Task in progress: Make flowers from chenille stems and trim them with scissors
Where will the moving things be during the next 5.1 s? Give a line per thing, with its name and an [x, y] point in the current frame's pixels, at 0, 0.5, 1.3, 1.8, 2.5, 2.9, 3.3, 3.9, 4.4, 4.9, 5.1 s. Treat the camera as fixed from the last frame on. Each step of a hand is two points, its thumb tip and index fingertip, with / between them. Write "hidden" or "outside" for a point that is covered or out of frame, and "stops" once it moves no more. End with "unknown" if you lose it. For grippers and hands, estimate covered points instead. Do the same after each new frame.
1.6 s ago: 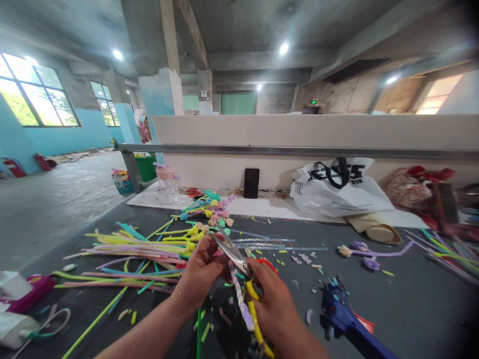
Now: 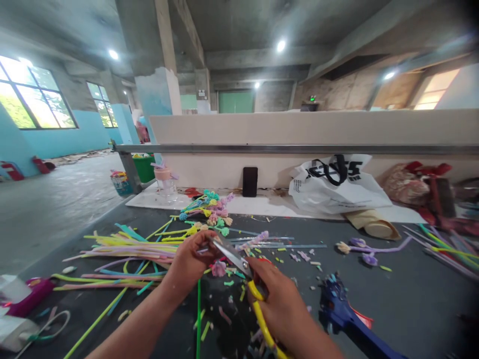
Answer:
left hand: [220, 252]/[221, 243] [221, 254]/[222, 241] [229, 262]/[232, 247] [230, 257]/[234, 250] [226, 247]/[228, 243] [224, 253]/[224, 243] [226, 255]/[227, 248] [225, 251]/[226, 247] [222, 249]/[221, 236] [222, 251]/[222, 243] [222, 252]/[223, 243]

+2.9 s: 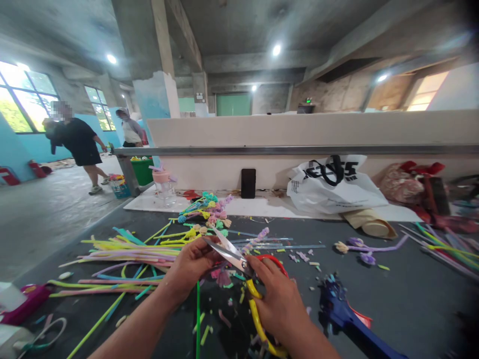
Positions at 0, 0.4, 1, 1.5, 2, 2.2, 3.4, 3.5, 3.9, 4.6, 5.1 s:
scissors with yellow and red handles: [248, 268] [248, 270] [248, 273] [248, 267] [248, 268] [247, 268] [271, 257] [269, 261] [261, 269] [267, 262] [258, 276]
chenille flower sprig with twisted stem: [241, 251] [241, 252] [241, 252] [237, 247] [238, 249] [238, 250] [240, 281] [243, 294] [244, 313] [240, 282] [245, 292]
left hand: [223, 254]/[222, 244] [224, 257]/[225, 250] [223, 252]/[225, 249] [221, 250]/[220, 238] [220, 253]/[220, 244] [221, 254]/[221, 245] [241, 272]/[239, 264] [245, 282]/[246, 267] [248, 292]/[255, 283] [227, 268]/[230, 270] [238, 291]/[244, 282]
right hand: [259, 291]/[244, 260] [254, 288]/[244, 260] [252, 290]/[239, 262] [258, 289]/[245, 258] [257, 288]/[245, 258] [258, 290]/[244, 259] [255, 261]/[262, 243] [255, 266]/[261, 243] [247, 277]/[242, 261] [251, 271]/[254, 248] [247, 288]/[239, 262]

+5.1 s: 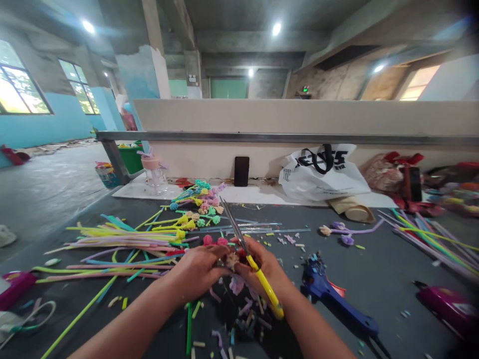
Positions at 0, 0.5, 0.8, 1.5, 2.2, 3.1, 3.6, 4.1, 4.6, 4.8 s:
scissors with yellow and red handles: [249, 256] [275, 250] [239, 253] stops
chenille flower sprig with twisted stem: [235, 270] [222, 232] [216, 222] [221, 228] [218, 244] [216, 243] [216, 243] [218, 242] [218, 242] [216, 246]
left hand: [229, 270]/[234, 262] [211, 228]/[211, 227] [206, 223]/[205, 221] [212, 228]/[213, 223] [215, 231]/[216, 227] [214, 230]/[214, 223] [213, 231]/[213, 224] [214, 234]/[214, 228] [213, 241]/[214, 228] [212, 243]/[215, 233]
right hand: [237, 267]/[231, 244] [259, 246]/[260, 228] [247, 266]/[235, 242] [247, 266]/[236, 241] [245, 270]/[233, 245] [246, 265]/[236, 239] [245, 267]/[233, 243] [243, 272]/[234, 250] [244, 268]/[236, 242] [243, 267]/[236, 240]

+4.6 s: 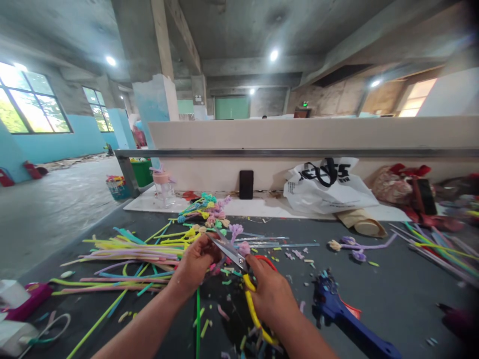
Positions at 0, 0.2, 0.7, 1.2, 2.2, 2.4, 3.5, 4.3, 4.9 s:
scissors with yellow and red handles: [245, 266] [245, 266] [247, 270] [273, 254] [254, 263] [262, 254] [247, 265] [254, 267] [243, 266]
chenille flower sprig with twisted stem: [225, 256] [223, 261] [226, 258] [241, 260] [236, 300] [234, 292] [232, 286] [232, 281] [246, 285]
left hand: [220, 255]/[221, 242] [220, 257]/[223, 247] [224, 246]/[224, 244] [232, 265]/[233, 252] [230, 275]/[241, 261] [228, 261]/[235, 256] [219, 250]/[222, 244] [219, 248]/[225, 237] [220, 254]/[217, 243]
right hand: [251, 284]/[243, 257] [250, 283]/[242, 255] [250, 282]/[241, 260] [259, 260]/[261, 245] [249, 267]/[239, 275] [256, 256]/[248, 252] [252, 283]/[243, 258] [255, 279]/[245, 254] [242, 284]/[240, 260]

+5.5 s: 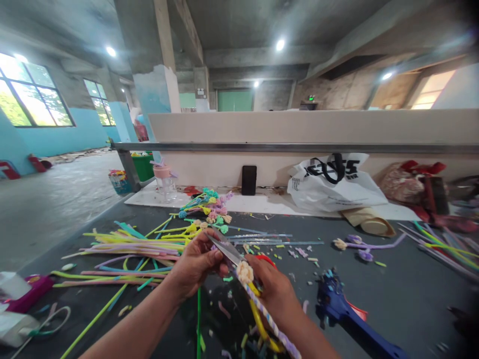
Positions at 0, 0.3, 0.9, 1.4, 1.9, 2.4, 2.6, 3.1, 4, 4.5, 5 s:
scissors with yellow and red handles: [245, 266] [243, 271] [302, 258] [250, 265] [247, 264] [247, 265] [247, 264] [246, 264] [251, 267] [249, 268] [253, 269]
chenille flower sprig with twisted stem: [249, 286] [247, 290] [250, 254] [226, 247] [234, 251] [232, 253] [232, 254] [233, 255] [233, 257] [229, 263] [230, 264]
left hand: [223, 252]/[218, 242] [224, 254]/[221, 245] [220, 241]/[220, 227] [219, 238]/[216, 227] [222, 243]/[219, 236] [224, 244]/[222, 240] [225, 245]/[222, 240] [225, 246]/[223, 243] [224, 245]/[220, 240] [219, 238]/[217, 236] [217, 242]/[226, 237]
right hand: [245, 285]/[242, 259] [241, 288]/[237, 263] [282, 256]/[290, 240] [256, 281]/[247, 253] [254, 283]/[245, 255] [254, 287]/[243, 255] [253, 286]/[243, 256] [254, 285]/[243, 256] [241, 275]/[242, 251] [237, 282]/[243, 247] [237, 292]/[244, 243]

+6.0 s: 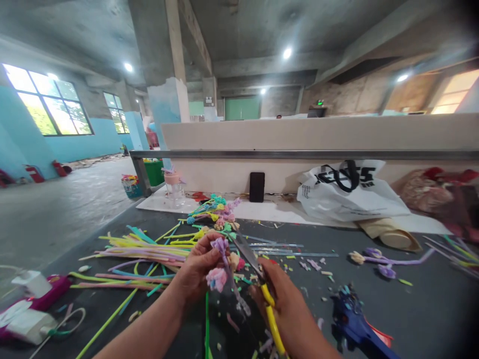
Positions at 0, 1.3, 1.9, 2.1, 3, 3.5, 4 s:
chenille flower sprig with twisted stem: [229, 274] [235, 284] [233, 281] [231, 280] [236, 286] [237, 286] [242, 286]
left hand: [221, 251]/[220, 240] [229, 264]/[228, 249] [228, 261]/[228, 248] [228, 257]/[229, 241] [231, 259]/[228, 250] [232, 262]/[230, 250] [235, 266]/[232, 254]

